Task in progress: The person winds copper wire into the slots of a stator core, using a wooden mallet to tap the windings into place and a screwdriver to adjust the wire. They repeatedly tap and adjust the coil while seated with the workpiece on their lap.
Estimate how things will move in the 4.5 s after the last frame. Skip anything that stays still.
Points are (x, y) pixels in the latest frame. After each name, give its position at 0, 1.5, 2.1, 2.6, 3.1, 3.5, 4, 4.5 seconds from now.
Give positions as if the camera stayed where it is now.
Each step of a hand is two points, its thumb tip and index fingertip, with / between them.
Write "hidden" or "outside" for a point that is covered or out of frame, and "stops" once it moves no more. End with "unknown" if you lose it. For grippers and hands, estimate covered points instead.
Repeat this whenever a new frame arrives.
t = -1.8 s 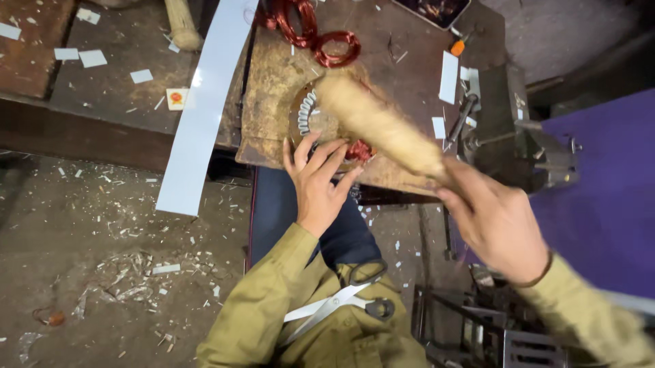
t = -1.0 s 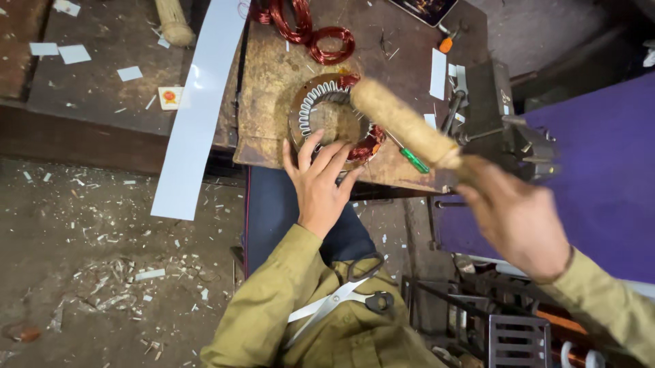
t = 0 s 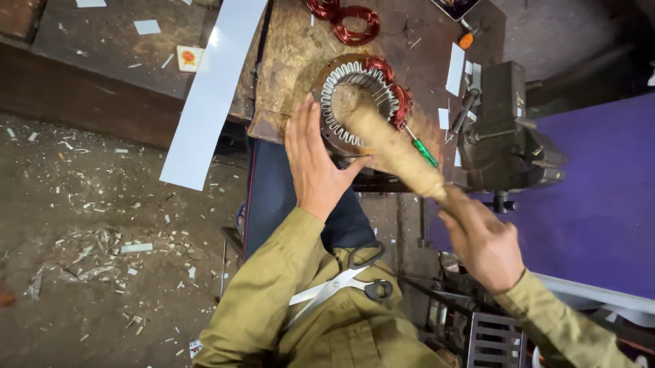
wooden mallet: (399, 153) (405, 163) (426, 136) (389, 161) (436, 164) (380, 159) (459, 166) (457, 124)
left hand: (369, 158)/(314, 104) (376, 161)/(371, 141) (371, 161)/(364, 143) (367, 161)/(359, 142) (369, 157)/(345, 122) (368, 161)/(331, 111) (381, 165)/(363, 133) (384, 155)/(377, 136)
right hand: (451, 221)/(459, 193) (446, 218)/(461, 203) (441, 204)/(451, 183) (418, 216)/(433, 199) (428, 218)/(447, 200) (416, 219)/(427, 199) (441, 201)/(454, 192) (458, 193)/(465, 176)

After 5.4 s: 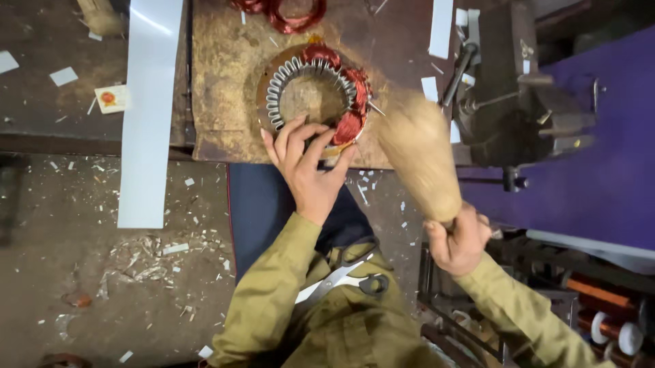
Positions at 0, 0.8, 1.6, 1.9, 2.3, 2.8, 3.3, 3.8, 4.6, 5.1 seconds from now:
wooden mallet: (425, 166) (426, 86) (381, 124) (399, 111) (421, 86) (416, 72) stops
stator core with copper windings: (312, 100) (311, 100) (307, 96) (307, 97) (306, 98) (306, 101) (316, 108) (313, 107) (339, 105) (300, 101)
left hand: (349, 148)/(332, 134) (351, 147)/(333, 136) (344, 145)/(326, 131) (343, 146)/(322, 128) (350, 126)/(339, 116) (342, 153)/(326, 134) (350, 152)/(339, 140) (353, 151)/(336, 139) (365, 170)/(338, 132) (300, 189)/(278, 170)
right hand: (420, 207)/(430, 192) (433, 162)/(441, 144) (394, 191)/(408, 176) (414, 180)/(425, 165) (430, 130)/(438, 123) (367, 151)/(355, 120) (364, 151)/(347, 133) (363, 154)/(347, 133) (337, 116)/(328, 108) (310, 171)/(302, 127)

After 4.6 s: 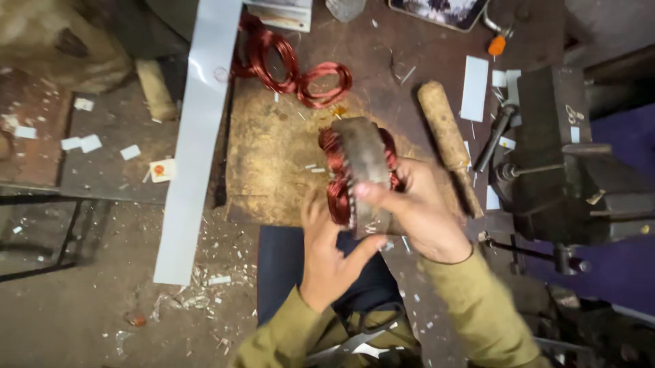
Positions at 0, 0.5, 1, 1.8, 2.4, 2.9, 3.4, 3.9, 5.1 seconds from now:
wooden mallet: (448, 143) (448, 143) (448, 143) (447, 137) (380, 225) (476, 239) (446, 205) (399, 208) (382, 210)
stator core with copper windings: (360, 176) (326, 167) (326, 169) (318, 169) (326, 168) (328, 170) (324, 169) stops
left hand: (385, 241)/(359, 201) (320, 254)/(299, 235) (345, 225)/(339, 191) (348, 221)/(337, 197) (342, 226)/(308, 169) (347, 224)/(312, 173) (365, 234)/(325, 193) (365, 220)/(348, 202) (358, 218)/(337, 208)
right hand: (356, 189)/(350, 177) (334, 234)/(326, 192) (353, 229)/(348, 188) (453, 189)/(472, 178) (414, 286)/(428, 277) (422, 284)/(437, 274) (448, 276)/(456, 261) (432, 267)/(438, 257) (421, 266)/(428, 254)

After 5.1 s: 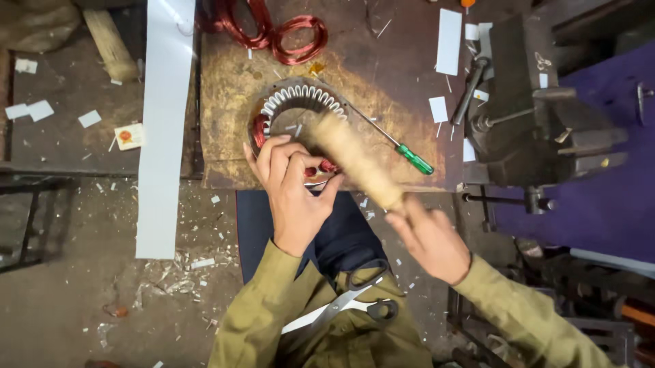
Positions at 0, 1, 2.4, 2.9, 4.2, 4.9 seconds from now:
wooden mallet: (363, 171) (418, 147) (424, 153) (405, 115) (414, 92) (414, 92)
left hand: (341, 179)/(319, 168) (338, 181)/(317, 168) (342, 177)/(310, 152) (346, 179)/(312, 154) outside outside
right hand: (404, 222)/(410, 210) (410, 194)/(413, 180) (408, 204)/(413, 197) (417, 168)/(426, 162) outside outside

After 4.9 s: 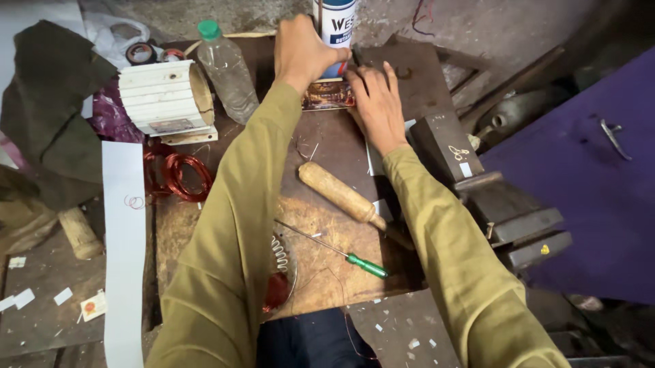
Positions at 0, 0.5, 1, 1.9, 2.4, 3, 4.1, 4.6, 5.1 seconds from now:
stator core with copper windings: (254, 271) (254, 271) (254, 271) (243, 268) (246, 265) (246, 264) (251, 284) (244, 281) (237, 286)
smartphone: (330, 94) (327, 94) (323, 93) (319, 105) (319, 105) (319, 105) (319, 105) (319, 105) hidden
left hand: (368, 40)/(338, 19) (366, 39)/(333, 22) (323, 96)/(302, 29) (286, 295)/(265, 279) (287, 296)/(272, 288) (283, 304)/(263, 290) (223, 275)/(231, 251) (239, 283)/(248, 264) (220, 283)/(228, 235)
right hand: (339, 92)/(335, 49) (337, 94)/(330, 44) (338, 103)/(338, 40) (297, 295)/(274, 268) (297, 294)/(285, 274) (294, 298)/(278, 277) (306, 306)/(311, 298) (233, 198)/(226, 188) (380, 236)/(393, 221)

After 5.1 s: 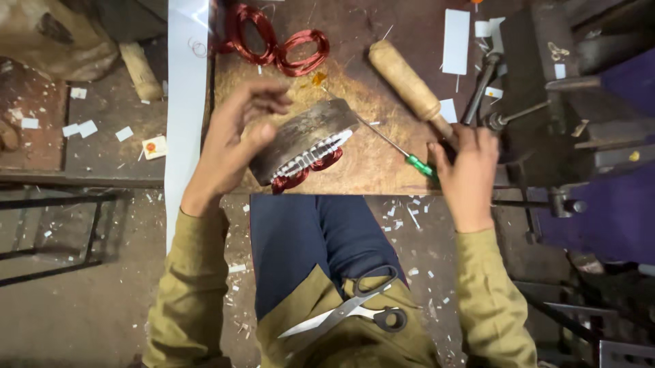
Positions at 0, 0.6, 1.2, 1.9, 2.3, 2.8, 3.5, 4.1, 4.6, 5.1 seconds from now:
wooden mallet: (414, 92) (359, 191) (494, 231) (351, 208) (430, 201) (368, 201) (407, 211) (451, 123) (419, 117) (419, 117)
stator core with copper windings: (304, 144) (311, 130) (316, 123) (318, 123) (320, 121) (315, 128) (319, 123) (300, 145) (306, 142) (304, 141)
left hand: (293, 131)/(299, 93) (303, 116)/(304, 120) (312, 101)/(303, 131) (312, 101)/(299, 139) (318, 93)/(295, 133) (310, 110)/(293, 139) (319, 99)/(290, 136) (271, 143)/(289, 121) (300, 157)/(281, 134) (305, 158)/(283, 135)
right hand: (434, 145)/(452, 131) (385, 241)/(393, 232) (413, 257)/(407, 256) (361, 266)/(355, 274) (378, 263)/(367, 269) (356, 267)/(348, 274) (361, 261)/(355, 264) (458, 169)/(470, 167) (349, 157)/(350, 148) (391, 157)/(391, 157)

